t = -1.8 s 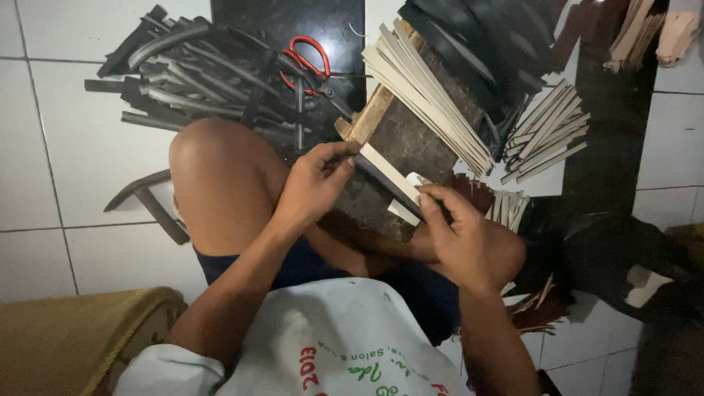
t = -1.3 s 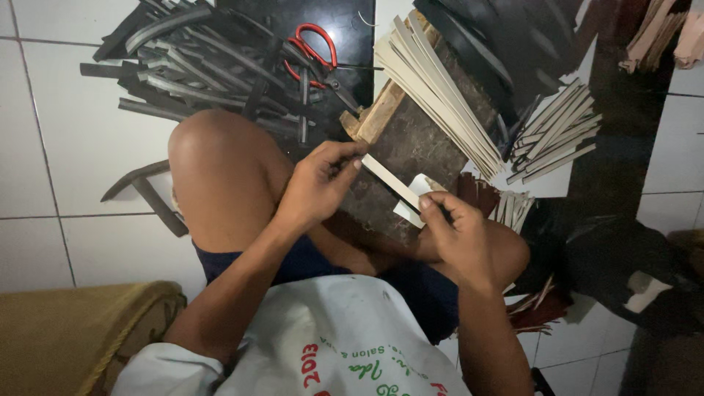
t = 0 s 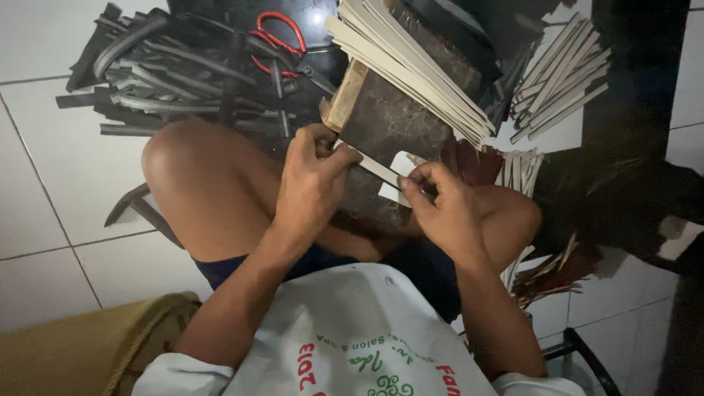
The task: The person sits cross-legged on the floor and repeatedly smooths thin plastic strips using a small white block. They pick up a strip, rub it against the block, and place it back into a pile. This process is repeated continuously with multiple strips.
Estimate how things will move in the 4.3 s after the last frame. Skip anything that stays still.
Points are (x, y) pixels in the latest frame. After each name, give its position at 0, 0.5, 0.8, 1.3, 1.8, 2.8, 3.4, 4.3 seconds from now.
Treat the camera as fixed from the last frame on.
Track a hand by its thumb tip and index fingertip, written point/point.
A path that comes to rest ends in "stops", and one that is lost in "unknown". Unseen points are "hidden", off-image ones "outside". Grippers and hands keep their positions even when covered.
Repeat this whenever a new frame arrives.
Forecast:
cream strip with black backing: (387, 176) (392, 178) (393, 176) (374, 167) (377, 166) (358, 154) stops
left hand: (345, 161)/(356, 155) (369, 195)/(382, 166) (365, 192)/(380, 162) (356, 193)/(365, 159) (356, 189)/(370, 156) (368, 198)/(379, 169) (379, 199)/(386, 170) (396, 222)/(409, 183)
right hand: (403, 182)/(412, 180) (403, 181)/(414, 176) (401, 179)/(413, 174) (388, 172)/(400, 160) (414, 185)/(416, 180) (392, 176)/(402, 169) (408, 185)/(412, 178) (425, 192)/(430, 187)

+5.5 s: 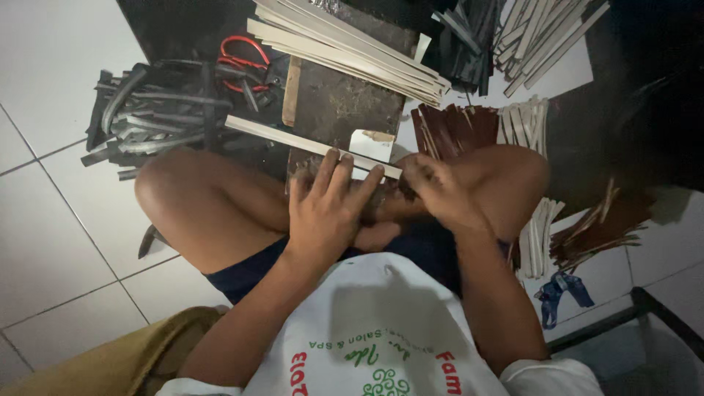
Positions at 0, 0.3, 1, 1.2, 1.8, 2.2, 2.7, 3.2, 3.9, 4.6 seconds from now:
cream strip with black backing: (313, 146) (315, 148) (352, 194) (368, 206) (592, 41) outside hidden hidden hidden hidden
black strip: hidden hidden hidden hidden hidden hidden outside (321, 155) (342, 159) (316, 144)
cream strip: hidden hidden hidden hidden hidden hidden hidden hidden (332, 43) (337, 153)
left hand: (387, 219)/(379, 168) (363, 205)/(363, 175) (332, 177)/(337, 187) (309, 143)/(315, 155) (361, 161)/(376, 147) (307, 182)/(313, 177) (299, 181)/(303, 172) (262, 144)/(238, 122) (274, 153)/(272, 139) (287, 143)/(285, 125)
right hand: (407, 164)/(406, 161) (393, 175)/(394, 176) (413, 265)/(416, 267) (427, 280)/(430, 283) (573, 161)/(569, 153) (542, 36)/(561, 19) outside (368, 178)/(358, 166) (342, 32)/(343, 21) (353, 149)/(346, 133)

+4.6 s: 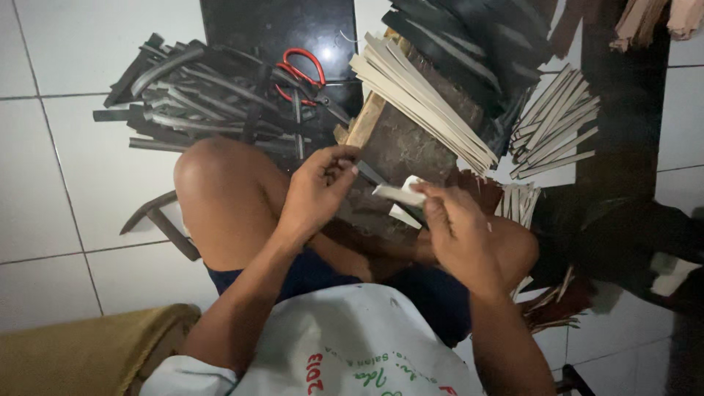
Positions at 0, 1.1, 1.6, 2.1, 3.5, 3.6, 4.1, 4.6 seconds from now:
cream strip: (409, 198) (390, 187) (392, 189) (390, 186) (408, 203) (409, 202) (410, 202) (393, 182)
left hand: (353, 171)/(355, 155) (365, 164)/(356, 156) (363, 164)/(356, 155) (354, 184)/(371, 163) (382, 219)/(395, 188) (383, 216)/(396, 187) (385, 215)/(398, 189) (383, 208)/(394, 180)
right hand: (428, 199)/(422, 182) (395, 186)/(394, 199) (398, 188)/(403, 189) (398, 188)/(406, 190) (418, 207)/(427, 205) (419, 207)/(429, 208) (418, 207)/(432, 211) (403, 188)/(414, 183)

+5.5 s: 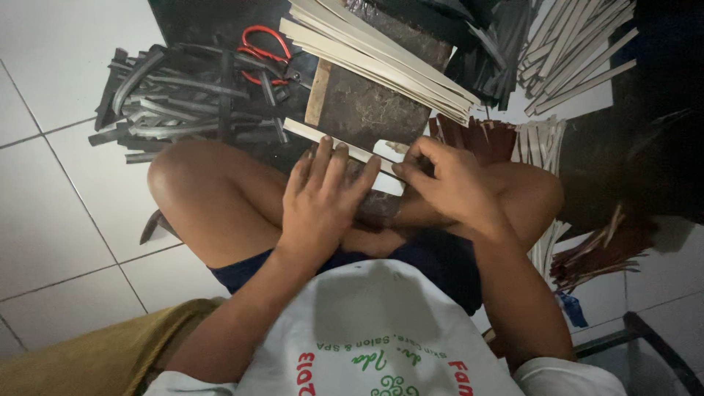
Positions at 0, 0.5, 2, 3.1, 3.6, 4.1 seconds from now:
cream strip: (363, 156) (326, 142) (332, 145) (336, 146) (339, 146) (336, 154)
left hand: (354, 182)/(373, 156) (339, 186)/(349, 151) (378, 200)/(389, 163) (376, 201)/(403, 175) (376, 197)/(401, 175) (387, 196)/(401, 177)
right hand: (398, 168)/(410, 163) (365, 155)/(373, 141) (412, 178)/(415, 175) (509, 192)/(517, 180) (542, 308)/(544, 302) outside

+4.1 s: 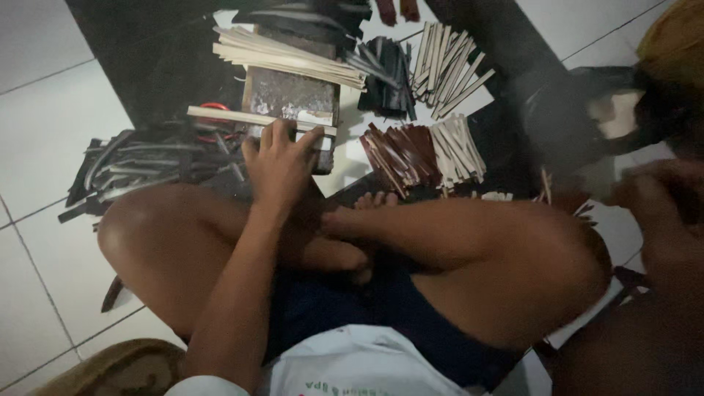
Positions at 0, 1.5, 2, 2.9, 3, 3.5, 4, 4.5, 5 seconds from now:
cream strip: (262, 120) (252, 123) (252, 127) (283, 132) (280, 131) (283, 132) (322, 145) (426, 35) hidden
left hand: (315, 152)/(319, 130) (306, 155)/(309, 130) (304, 157)/(302, 124) (272, 150)/(273, 126) (277, 149)/(276, 128) (252, 145)/(252, 124) (264, 116)/(248, 87) (245, 99)/(237, 77) (225, 116)/(221, 108)
right hand: (624, 188)/(613, 194) (320, 126)/(328, 128) (324, 137)/(329, 138) (353, 154)/(363, 150) (329, 136)/(344, 128) (312, 141)/(342, 136) (370, 166)/(370, 159) (439, 114)/(440, 109) (309, 37)/(312, 16)

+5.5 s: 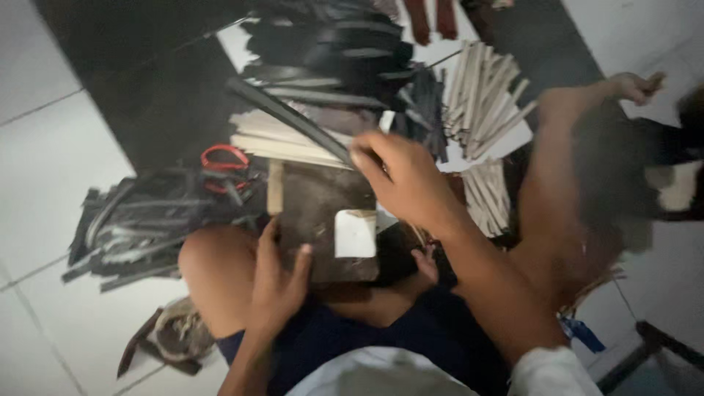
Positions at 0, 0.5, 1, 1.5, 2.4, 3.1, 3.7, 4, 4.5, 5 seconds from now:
black strip: (306, 128) (336, 239) (333, 244) (326, 242) hidden hidden hidden hidden hidden hidden
cream strip: hidden hidden (312, 137) (330, 133) (326, 239) (316, 234) (300, 221) (294, 221) stops
left hand: (306, 248)/(277, 218) (268, 226)/(253, 208) (284, 224)/(275, 214) (281, 229)/(275, 217) (278, 229)/(270, 211) (280, 230)/(277, 216) (284, 228)/(276, 216) (282, 227)/(274, 215) (277, 216)/(273, 213) (284, 212)/(277, 215)
right hand: (359, 161)/(357, 150) (338, 159)/(340, 143) (321, 140)/(323, 128) (340, 135)/(343, 131) (352, 245)/(352, 248) (324, 242)/(328, 233) (299, 219)/(302, 215) (296, 220)/(299, 216) stops

